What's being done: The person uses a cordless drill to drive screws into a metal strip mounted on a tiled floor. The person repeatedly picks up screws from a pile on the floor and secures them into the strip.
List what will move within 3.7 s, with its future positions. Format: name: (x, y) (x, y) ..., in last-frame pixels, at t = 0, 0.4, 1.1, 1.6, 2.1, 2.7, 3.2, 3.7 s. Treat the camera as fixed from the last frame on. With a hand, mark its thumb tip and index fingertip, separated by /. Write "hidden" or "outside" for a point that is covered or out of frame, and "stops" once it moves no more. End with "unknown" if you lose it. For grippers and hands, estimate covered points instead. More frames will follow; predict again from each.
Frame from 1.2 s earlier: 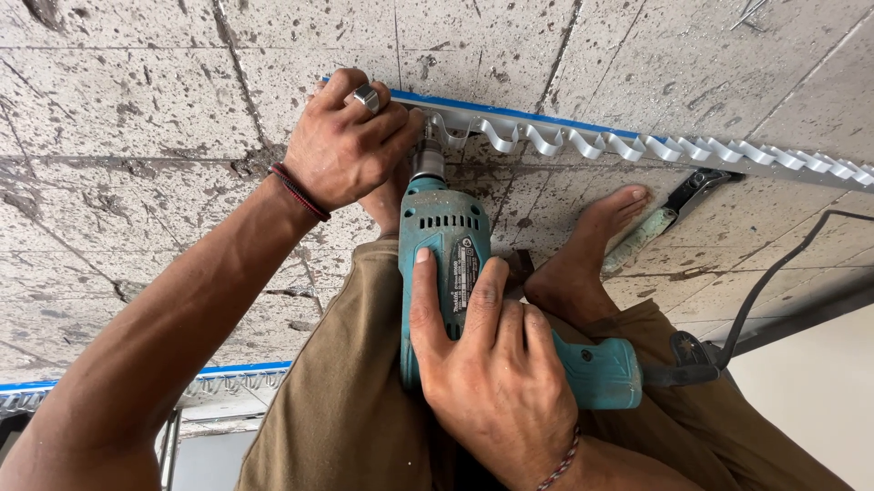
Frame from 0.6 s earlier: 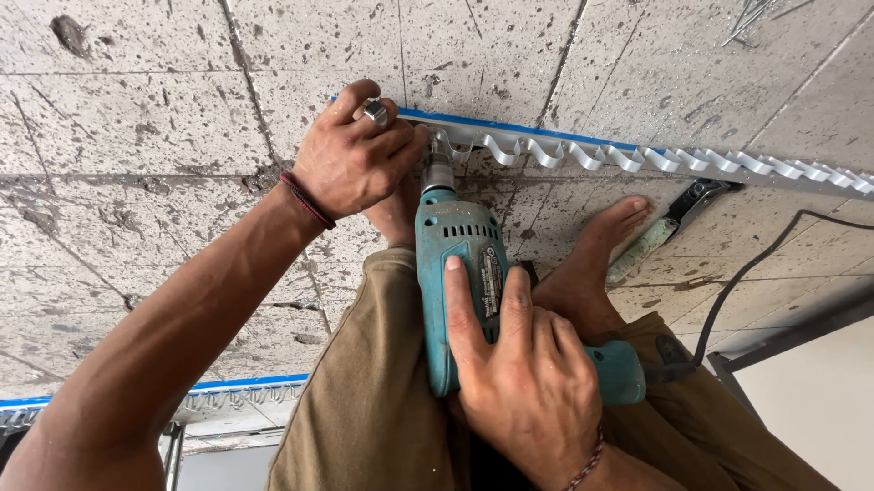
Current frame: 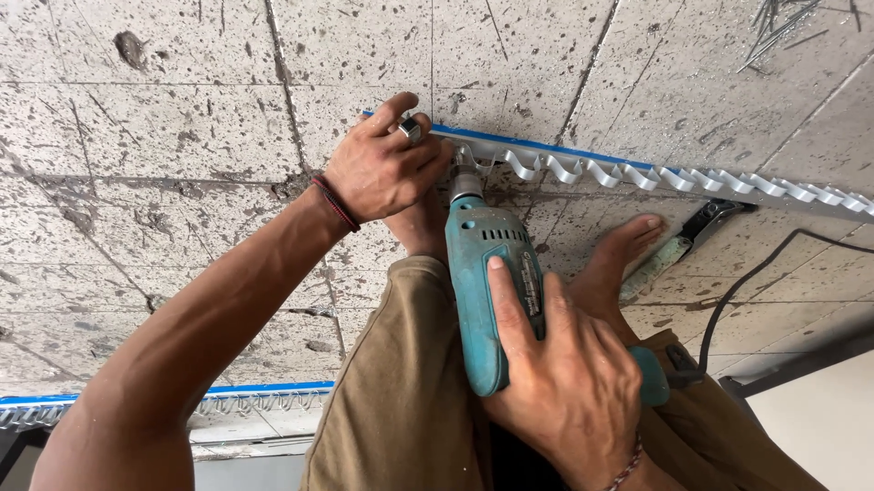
teal electric drill: (494, 284) (499, 280) (497, 276) (510, 276) (704, 346) (804, 382) (731, 356) (769, 393)
long metal strip with wavy white clips and blue edge: (621, 173) (620, 175) (618, 171) (628, 169) (656, 206) (775, 253) (714, 167) (651, 141)
left hand: (445, 145)/(447, 145) (445, 152)/(447, 146) (436, 152)/(445, 144) (442, 150)/(447, 145) (389, 183)/(390, 165) (538, 206)/(571, 165) (524, 114)/(522, 108) (461, 72)/outside
right hand: (499, 343)/(498, 260) (503, 341)/(503, 260) (512, 341)/(498, 256) (544, 375)/(505, 262) unknown

